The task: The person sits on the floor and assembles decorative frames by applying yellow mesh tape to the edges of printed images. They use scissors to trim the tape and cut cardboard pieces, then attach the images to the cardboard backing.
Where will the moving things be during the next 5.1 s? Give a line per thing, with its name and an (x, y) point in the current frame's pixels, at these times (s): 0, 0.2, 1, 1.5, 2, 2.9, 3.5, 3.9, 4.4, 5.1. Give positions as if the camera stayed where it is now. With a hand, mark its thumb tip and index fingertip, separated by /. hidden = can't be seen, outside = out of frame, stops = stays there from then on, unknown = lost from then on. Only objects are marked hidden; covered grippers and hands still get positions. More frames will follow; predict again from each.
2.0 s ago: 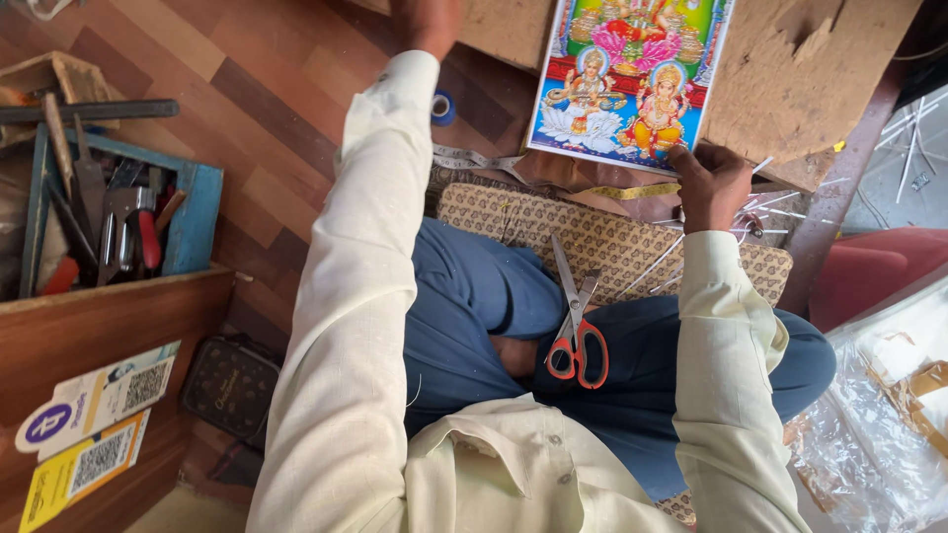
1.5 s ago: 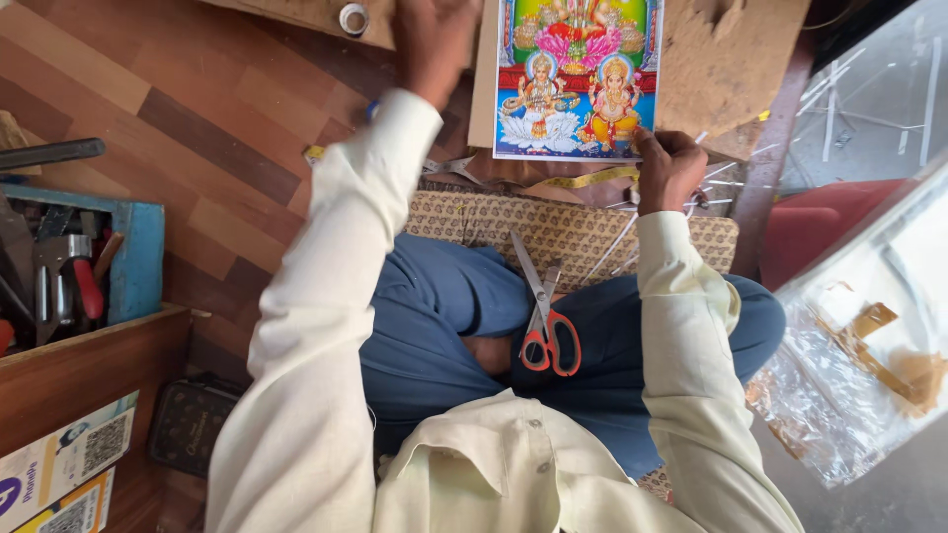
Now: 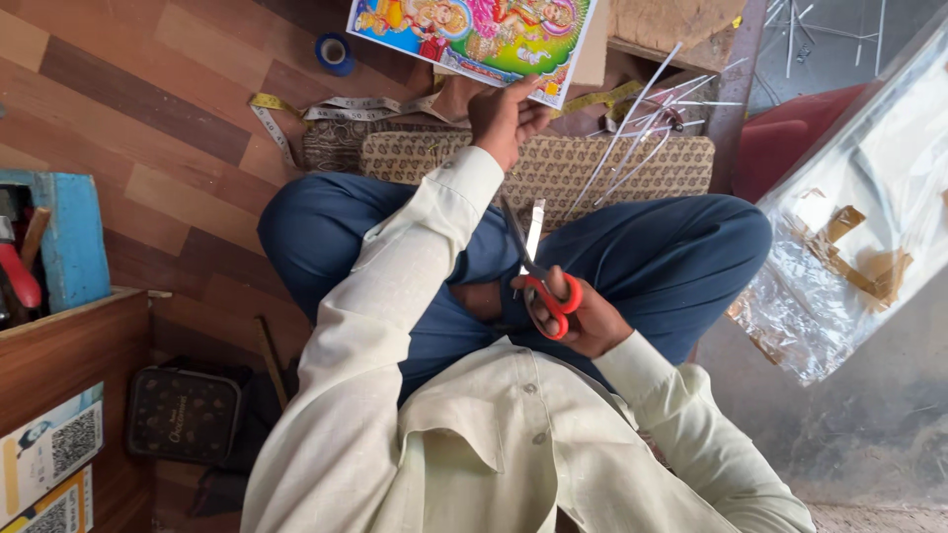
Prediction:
colorful deity print: (481, 18) (482, 27) (493, 56) (495, 58) (497, 58) (521, 61) (522, 59) (526, 66) (531, 71) (537, 74)
orange-handled scissors: (533, 274) (576, 206) (567, 188) (567, 192) (565, 192) (580, 183) (584, 180) (591, 179) (599, 167) (606, 160)
left hand: (532, 79)/(534, 84) (548, 86)/(549, 89) (558, 116)/(559, 114) (558, 120)/(559, 120) (559, 122)/(559, 120) (570, 136)/(569, 129) (571, 139)/(570, 132) (573, 146)/(573, 136) (571, 154)/(566, 142) (570, 163)/(568, 151)
right hand: (555, 267)/(523, 281) (578, 221)/(550, 217) (559, 196)/(546, 190) (555, 199)/(545, 193) (548, 201)/(543, 193) (568, 186)/(558, 197) (570, 184)/(558, 189) (578, 180)/(566, 186) (589, 169)/(575, 182) (599, 159)/(584, 178)

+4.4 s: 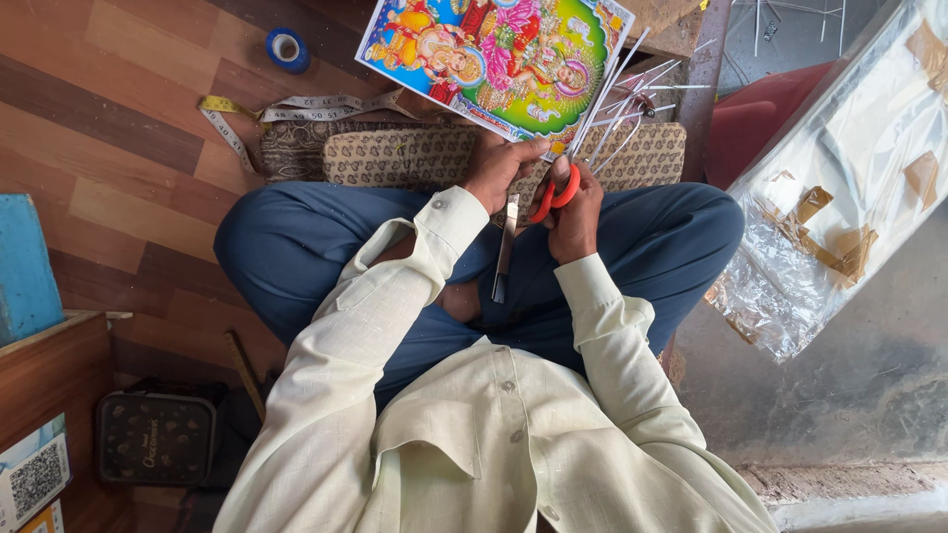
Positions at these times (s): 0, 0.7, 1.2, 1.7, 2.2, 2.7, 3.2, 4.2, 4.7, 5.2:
colorful deity print: (498, 56) (504, 60) (497, 58) (495, 60) (475, 19) (498, 39) (497, 42) outside outside outside
orange-handled scissors: (572, 154) (578, 147) (579, 141) (587, 136) (573, 161) (553, 176) (558, 174) stops
left hand: (543, 142)/(538, 129) (543, 151)/(540, 139) (540, 155)/(539, 140) (534, 160)/(536, 139) (492, 115)/(486, 106) (527, 139)/(524, 145) (531, 145)/(526, 153) (431, 51)/outside (396, 56)/outside (414, 64)/outside
right hand: (561, 158)/(549, 171) (571, 147)/(557, 166) (576, 140)/(562, 161) (580, 133)/(567, 158) (538, 167)/(548, 164) (550, 171)/(525, 177) (554, 134)/(548, 129) (516, 122)/(526, 46) (530, 81)/(542, 37) (527, 77)/(545, 32)

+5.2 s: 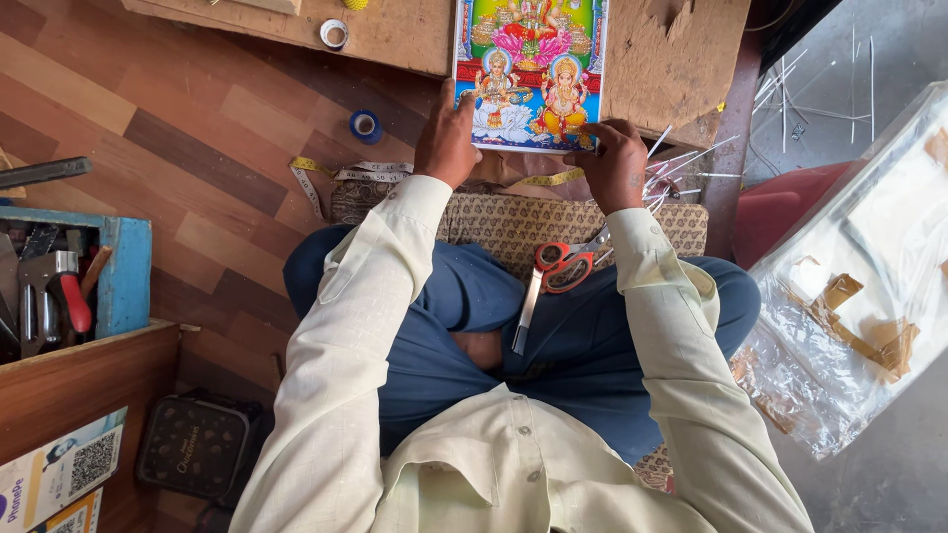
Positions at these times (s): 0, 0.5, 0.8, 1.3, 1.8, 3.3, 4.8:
plastic packet with brown tape: (856, 289) (856, 289) (856, 289) (856, 289) (856, 289) (930, 322) (775, 291)
left hand: (472, 147)/(470, 95) (474, 144)/(462, 119) (477, 143)/(468, 127) (481, 122)/(471, 74) (725, 365)/(764, 352) (794, 388)/(794, 387) (486, 86)/(465, 66)
right hand: (568, 162)/(586, 126) (568, 155)/(595, 136) (573, 151)/(598, 138) (675, 248)/(724, 240) (752, 411)/(738, 409) (751, 344)/(751, 338) outside

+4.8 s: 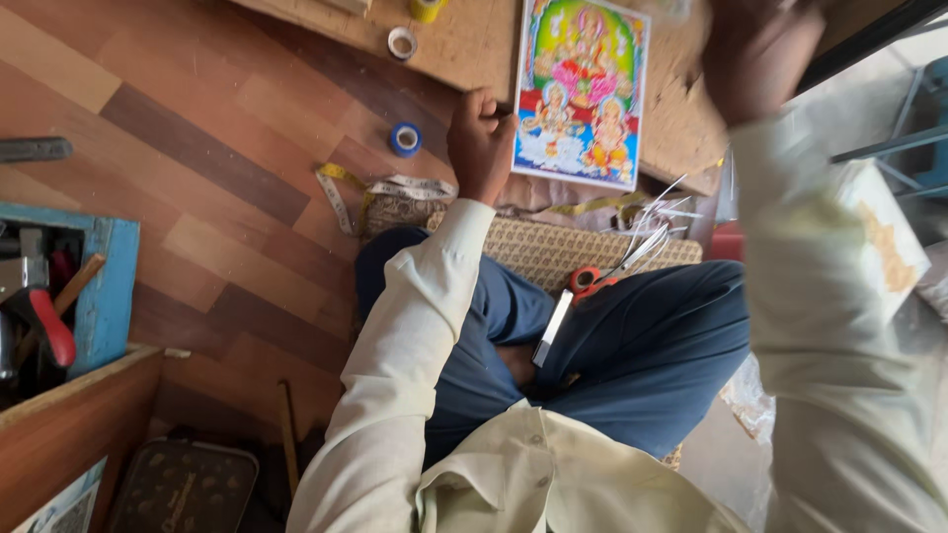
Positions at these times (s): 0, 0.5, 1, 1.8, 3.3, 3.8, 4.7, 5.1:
colorful deity print: (582, 92) (582, 92) (560, 146) (561, 143) (569, 140) (574, 138) (583, 157) (580, 151)
clear plastic sheet: (674, 18) (595, 109) (582, 155) (577, 150) (581, 145) (583, 143) (586, 159) (580, 154)
left hand: (512, 115)/(493, 93) (477, 148)/(471, 101) (485, 175)/(483, 134) (481, 169)/(480, 143) (479, 165)/(473, 142) (482, 166)/(477, 145) (480, 165)/(472, 159) (481, 163)/(471, 161)
right hand: (744, 19)/(739, 0) (538, 188)/(553, 159) (564, 191)/(583, 156) (573, 190)/(597, 165) (569, 185)/(595, 162) (573, 181)/(597, 158) (604, 176)/(602, 171) (607, 169)/(604, 169)

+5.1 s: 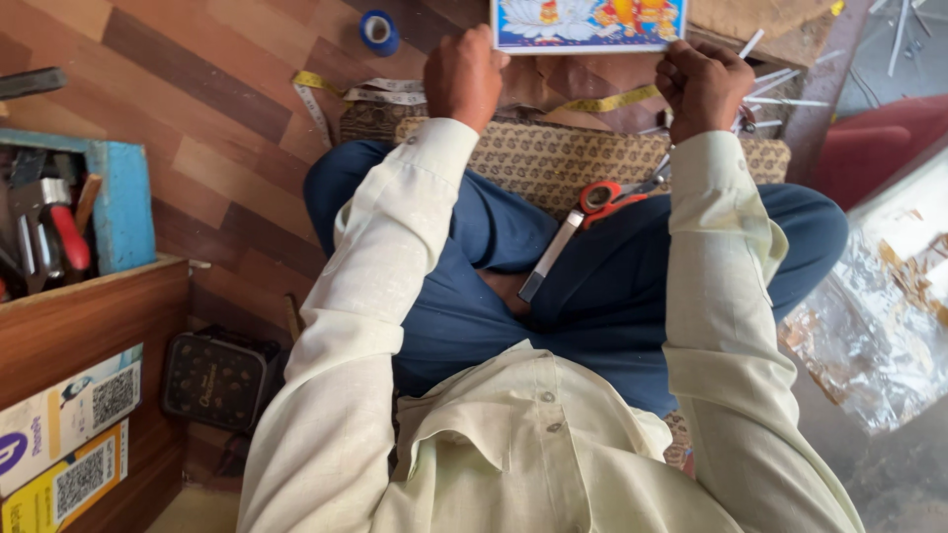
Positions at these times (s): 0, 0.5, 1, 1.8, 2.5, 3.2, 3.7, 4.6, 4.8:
yellow mesh tape roll: hidden hidden outside (574, 124) (469, 88) stops
left hand: (503, 52)/(490, 52) outside outside (572, 137)/(559, 127) (496, 88)/(453, 95) (494, 75)/(488, 76) stops
right hand: (680, 42)/(678, 43) (711, 46)/(710, 42) (623, 118)/(617, 133) (591, 123)/(592, 124) (681, 72)/(678, 92) (685, 75)/(679, 95) (683, 75)/(679, 94) (683, 71)/(678, 92) (682, 67)/(679, 91)

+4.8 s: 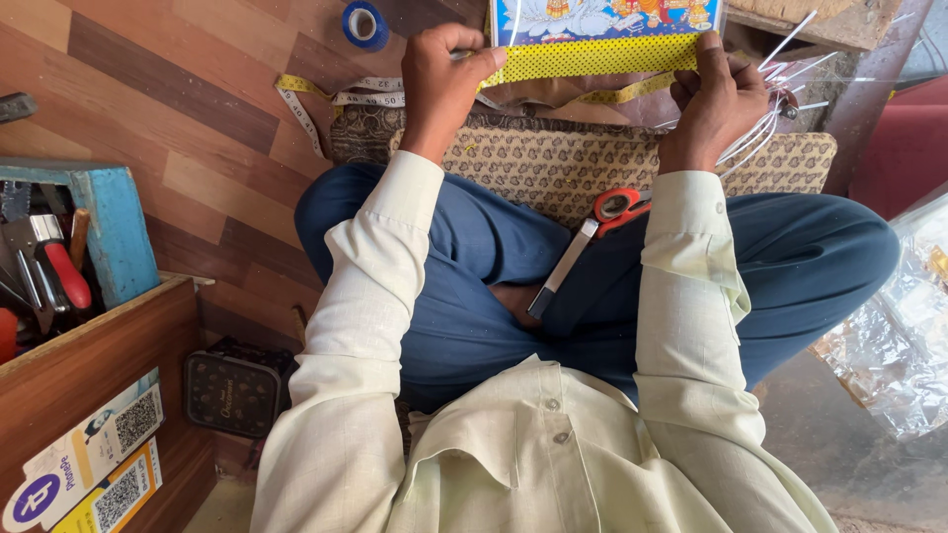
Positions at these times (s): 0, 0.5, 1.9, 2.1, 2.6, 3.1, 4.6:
orange-handled scissors: (637, 203) (637, 203) (637, 203) (637, 203) (637, 203) (665, 194) (540, 226)
yellow mesh tape roll: (477, 65) (486, 60) (505, 42) (505, 44) (514, 38) (533, 31) hidden
left hand: (500, 53)/(490, 50) (508, 42)/(503, 42) (530, 21)/(520, 20) (527, 27)/(518, 23) (537, 14)/(532, 13) (543, 8)/(546, 12) (529, 5)/outside
right hand: (716, 34)/(711, 61) (738, 27)/(731, 22) (710, 13)/outside (718, 16)/outside (675, 121)/(695, 113) (631, 176)/(641, 169) (583, 209)/(557, 200)

